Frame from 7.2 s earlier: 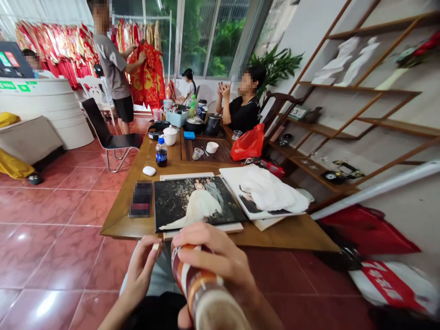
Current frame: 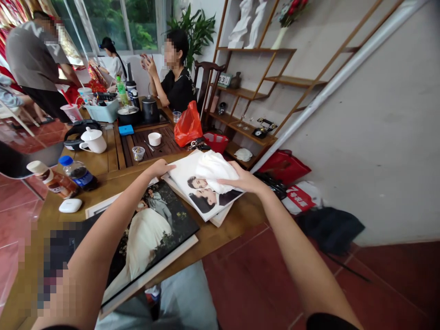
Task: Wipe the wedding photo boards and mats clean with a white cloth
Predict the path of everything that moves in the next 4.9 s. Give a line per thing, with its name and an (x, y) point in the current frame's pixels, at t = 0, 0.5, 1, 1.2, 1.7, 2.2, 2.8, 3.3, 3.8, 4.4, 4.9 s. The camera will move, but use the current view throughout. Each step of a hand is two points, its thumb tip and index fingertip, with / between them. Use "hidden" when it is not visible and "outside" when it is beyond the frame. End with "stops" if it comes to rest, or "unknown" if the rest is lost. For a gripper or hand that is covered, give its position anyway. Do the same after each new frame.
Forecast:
white couple portrait photo board: (205, 185) (206, 184) (226, 181) (230, 184) (172, 228) (157, 227) (153, 229) (148, 234) (151, 231) (149, 233) (144, 228)
white cloth: hidden (220, 168) (239, 162) (245, 164) (185, 201) (166, 203) (161, 208) (165, 222) (163, 214) (163, 241) (149, 262)
left hand: (179, 169)/(166, 172) (179, 168)/(168, 171) (183, 153)/(178, 156) (180, 150)/(172, 152) (118, 197)/(114, 205) (108, 205)/(108, 211) (110, 203)/(109, 209) (124, 215)/(123, 201) (128, 218)/(127, 203) stops

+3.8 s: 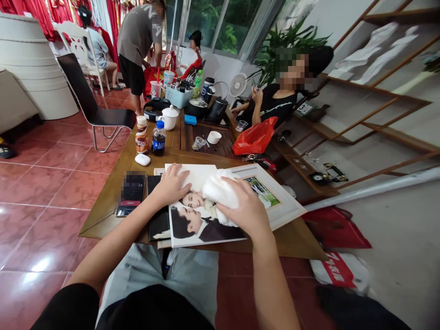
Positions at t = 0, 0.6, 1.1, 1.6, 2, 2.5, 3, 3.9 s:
white cloth: (224, 195) (231, 213) (207, 223) (208, 222) (222, 221) (207, 221) (220, 217) (211, 220)
left hand: (189, 185)/(189, 173) (190, 185)/(189, 174) (189, 184)/(190, 172) (185, 178)/(188, 172) (184, 178)/(181, 165) (184, 179)/(182, 167) (189, 184)/(195, 178) (190, 183)/(194, 178)
right hand: (219, 200)/(223, 178) (230, 230)/(232, 198) (193, 247)/(194, 207) (199, 246)/(196, 210) (213, 238)/(212, 207) (198, 242)/(196, 207) (210, 234)/(209, 204) (200, 241)/(199, 208)

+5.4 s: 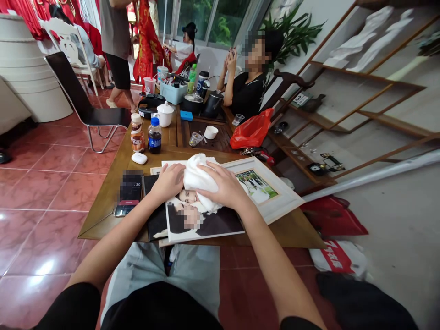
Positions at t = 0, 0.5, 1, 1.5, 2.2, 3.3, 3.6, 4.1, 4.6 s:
white couple portrait photo board: (200, 203) (199, 202) (197, 202) (200, 203) (196, 202) (196, 191) (196, 202) (196, 197) (197, 203)
white cloth: (201, 181) (207, 192) (214, 203) (209, 175) (221, 220) (198, 219) (218, 210) (206, 214) (213, 202)
right hand: (197, 189)/(198, 167) (204, 208)/(200, 182) (212, 217)/(206, 189) (204, 185)/(205, 164) (208, 239)/(205, 207) (186, 245)/(181, 206) (208, 225)/(206, 195) (197, 233)/(192, 200) (202, 215)/(201, 188)

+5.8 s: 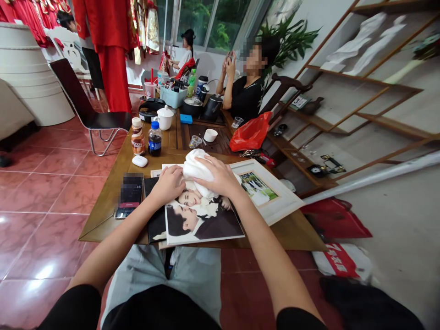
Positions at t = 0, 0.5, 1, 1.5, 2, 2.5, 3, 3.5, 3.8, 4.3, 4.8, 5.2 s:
white couple portrait photo board: (199, 204) (197, 204) (197, 205) (199, 206) (197, 204) (197, 187) (196, 205) (200, 207) (200, 207) (195, 205) (196, 193) (195, 191)
white cloth: (200, 171) (209, 195) (213, 200) (211, 177) (228, 219) (195, 223) (225, 218) (205, 173) (204, 173) (217, 206) (203, 225) (200, 227)
right hand: (194, 179)/(195, 159) (206, 211)/(201, 187) (211, 215)/(206, 190) (207, 187)/(208, 167) (221, 239)/(218, 207) (183, 257)/(175, 216) (216, 236)/(214, 205) (198, 179)/(201, 161) (195, 178)/(197, 161) (210, 226)/(204, 200) (190, 255)/(182, 220) (187, 258)/(181, 221)

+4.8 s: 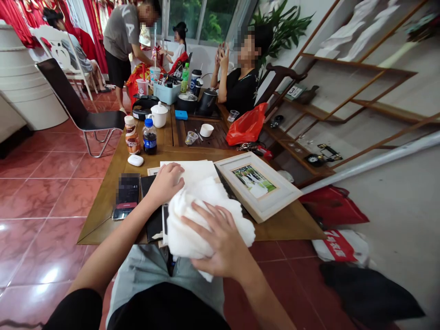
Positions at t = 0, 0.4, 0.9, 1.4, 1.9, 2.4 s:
white couple portrait photo board: (193, 190) (193, 188) (194, 201) (198, 203) (194, 200) (193, 201)
white cloth: (201, 222) (199, 224) (217, 207) (202, 172) (214, 217) (211, 207)
right hand: (190, 252)/(180, 218) (187, 256)/(179, 219) (207, 224)/(203, 197) (195, 181)/(194, 162) (211, 242)/(197, 212) (206, 228)/(196, 201)

